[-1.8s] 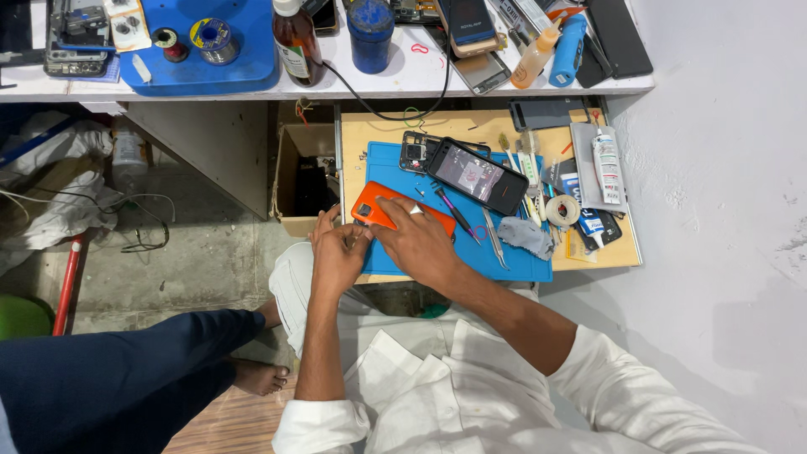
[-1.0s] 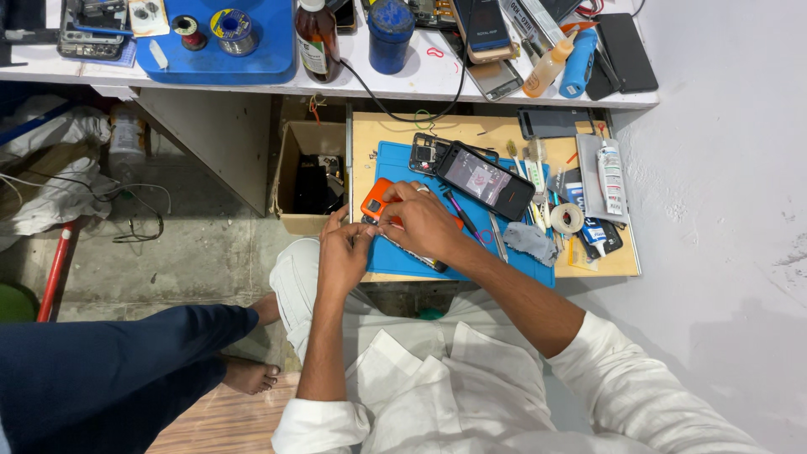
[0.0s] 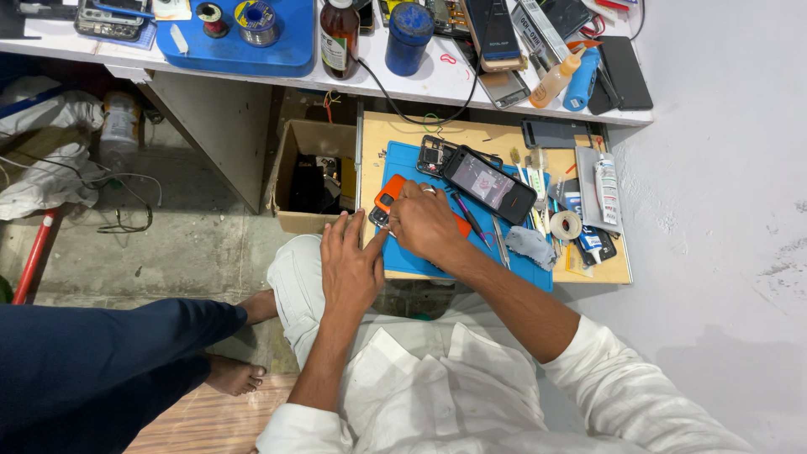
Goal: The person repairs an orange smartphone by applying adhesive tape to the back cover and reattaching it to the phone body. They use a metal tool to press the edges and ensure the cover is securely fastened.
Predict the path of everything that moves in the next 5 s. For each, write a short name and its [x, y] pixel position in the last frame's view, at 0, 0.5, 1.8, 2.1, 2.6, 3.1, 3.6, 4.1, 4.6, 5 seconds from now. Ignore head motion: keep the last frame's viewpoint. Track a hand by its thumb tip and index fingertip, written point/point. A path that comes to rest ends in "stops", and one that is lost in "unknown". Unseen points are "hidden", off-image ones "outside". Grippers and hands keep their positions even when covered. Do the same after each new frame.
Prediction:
left hand: [377, 252]/[385, 229] [388, 251]/[389, 225] [397, 251]/[380, 236] [398, 259]/[393, 242] [400, 264]/[392, 242] [400, 264]/[393, 247] [401, 265]/[394, 245] [401, 265]/[393, 245] [399, 264]/[392, 244] [395, 259]/[388, 237]

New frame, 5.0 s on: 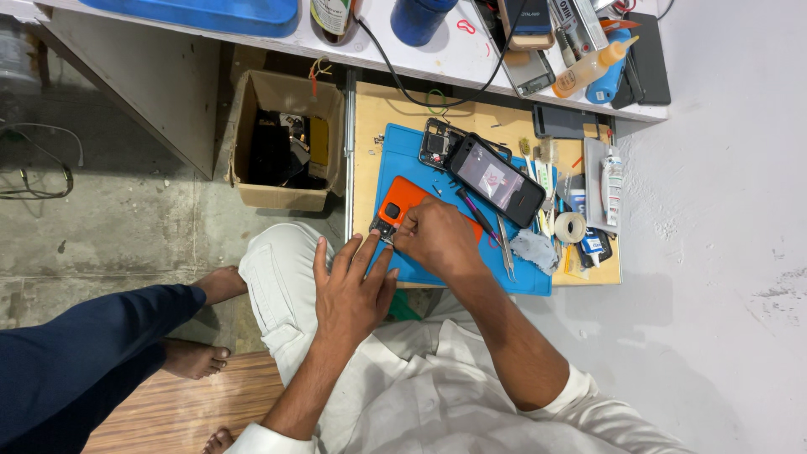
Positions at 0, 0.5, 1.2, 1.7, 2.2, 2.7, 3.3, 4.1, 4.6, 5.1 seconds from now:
orange phone back cover: [422, 216] [422, 216] [422, 216] [422, 216] [423, 218] [419, 214] [416, 217] [415, 227] [416, 231] [419, 232]
left hand: [394, 271]/[388, 248] [394, 272]/[387, 250] [394, 268]/[389, 239] [396, 271]/[392, 240] [390, 274]/[386, 236] [389, 273]/[383, 238] [391, 275]/[383, 238] [394, 274]/[384, 238] [392, 269]/[384, 237] [361, 262]/[356, 241]
right hand: [401, 237]/[410, 237] [399, 238]/[412, 239] [399, 235]/[411, 233] [425, 228]/[433, 223] [439, 265]/[451, 210] [432, 261]/[446, 205] [430, 265]/[457, 200] [428, 272]/[454, 212] [429, 272]/[454, 217] [429, 273]/[452, 225]

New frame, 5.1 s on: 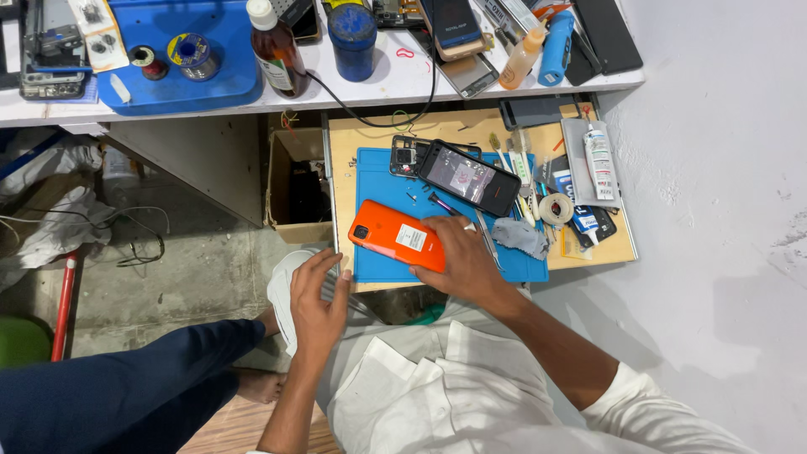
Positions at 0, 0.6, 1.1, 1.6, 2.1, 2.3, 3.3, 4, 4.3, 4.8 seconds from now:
orange phone back cover: [398, 236] [396, 237] [397, 215] [415, 209] [428, 251] [425, 276] [437, 276] [438, 278] [430, 272] [437, 273]
smartphone body with black screen: [397, 241] [394, 241] [397, 217] [417, 211] [425, 260] [418, 283] [427, 291] [430, 290] [424, 287] [421, 287]
left hand: [346, 274]/[340, 257] [356, 239]/[345, 224] [364, 240]/[351, 205] [374, 214]/[341, 180] [407, 270]/[393, 233] [401, 269]/[391, 251] [433, 291]/[380, 247] [440, 297]/[361, 243] [437, 300]/[356, 241] [435, 302]/[356, 239]
right hand: [415, 272]/[425, 222] [413, 275]/[411, 236] [425, 239]/[419, 216] [434, 235]/[434, 215] [448, 284]/[442, 264] [457, 299]/[446, 276] [453, 319]/[450, 275] [455, 316]/[452, 269] [450, 324]/[442, 270] [451, 321]/[445, 269]

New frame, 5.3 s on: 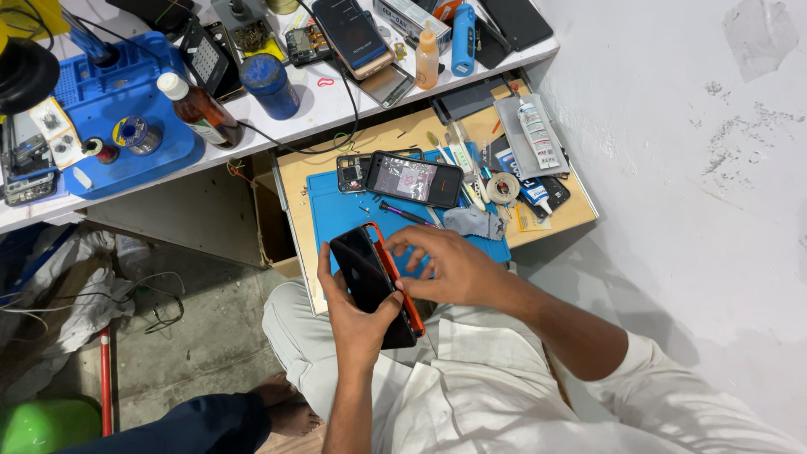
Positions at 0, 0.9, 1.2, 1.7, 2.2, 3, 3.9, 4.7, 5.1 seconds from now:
orange phone back cover: [395, 277] [401, 281] [380, 272] [385, 265] [384, 270] [391, 279] [399, 294] stops
smartphone body with black screen: [371, 286] [375, 288] [356, 275] [360, 265] [358, 272] [367, 284] [378, 294] stops
metal tweezers: [436, 222] [436, 222] [436, 222] [441, 231] [474, 257] [502, 241] [476, 245] [471, 240] [467, 240]
left hand: [398, 295]/[325, 245] [401, 301]/[329, 238] [379, 290]/[323, 226] [384, 285]/[329, 206] [376, 297]/[325, 213] [381, 309]/[336, 216] [386, 327]/[347, 226] stops
right hand: [400, 287]/[387, 246] [401, 270]/[389, 236] [442, 223]/[450, 215] [443, 246]/[448, 221] [471, 245]/[454, 238] [474, 259]/[463, 257] [445, 260]/[447, 251] stops

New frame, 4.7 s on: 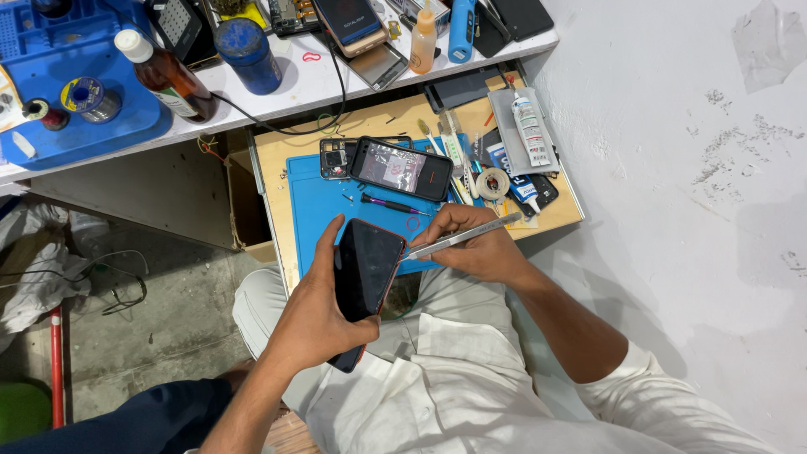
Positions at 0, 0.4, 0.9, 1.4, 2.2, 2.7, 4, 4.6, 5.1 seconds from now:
smartphone body with black screen: [364, 290] [366, 290] [365, 289] [348, 281] stops
metal tweezers: [462, 236] [458, 236] [451, 236] [477, 220] [413, 259] [407, 250] [397, 260] [413, 255] [412, 262]
left hand: [371, 324]/[335, 211] [372, 322]/[335, 214] [372, 321]/[333, 213] [367, 306]/[318, 209] [371, 310]/[323, 211] [371, 305]/[315, 210] [379, 304]/[315, 218] [377, 299]/[303, 219] [378, 288]/[309, 231]
right hand: [429, 254]/[433, 244] [427, 255]/[434, 245] [423, 252]/[431, 244] [445, 233]/[439, 224] [392, 277]/[385, 266] [384, 282]/[387, 265] [380, 286]/[385, 262] [381, 278]/[386, 233] [382, 270]/[372, 268]

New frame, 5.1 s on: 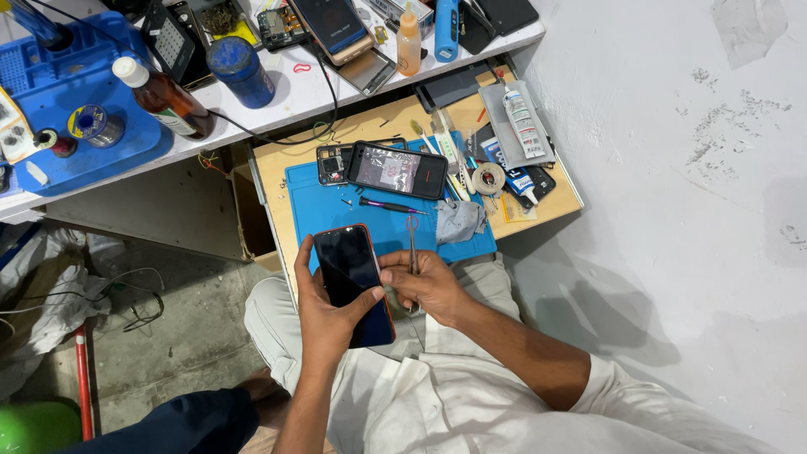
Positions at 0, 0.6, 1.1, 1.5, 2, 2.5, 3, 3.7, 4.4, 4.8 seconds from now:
orange phone back cover: [380, 282] [368, 256] [366, 278] [371, 279] [357, 266] [362, 271] [359, 284] [354, 288] [367, 273] [396, 221]
smartphone body with black screen: [354, 285] [366, 271] [366, 283] [371, 283] [359, 273] [364, 276] [359, 288] [356, 292] [358, 277] [364, 258]
metal tweezers: [414, 262] [421, 268] [436, 296] [455, 284] [470, 165] [467, 158] stops
left hand: [381, 289]/[311, 238] [336, 266]/[314, 234] [343, 287]/[345, 275] [347, 293]/[347, 279] [323, 286]/[321, 278] [329, 289]/[327, 278] [341, 296]/[339, 285] [312, 309]/[312, 300] [304, 297]/[303, 286] [324, 279]/[322, 249]
right hand: [385, 273]/[376, 270] [397, 276]/[393, 264] [409, 293]/[399, 270] [413, 287]/[407, 267] [462, 183]/[471, 163] [424, 240]/[417, 217] [377, 292]/[376, 278] [415, 284]/[404, 264] [384, 292]/[378, 262] [395, 251]/[389, 207]

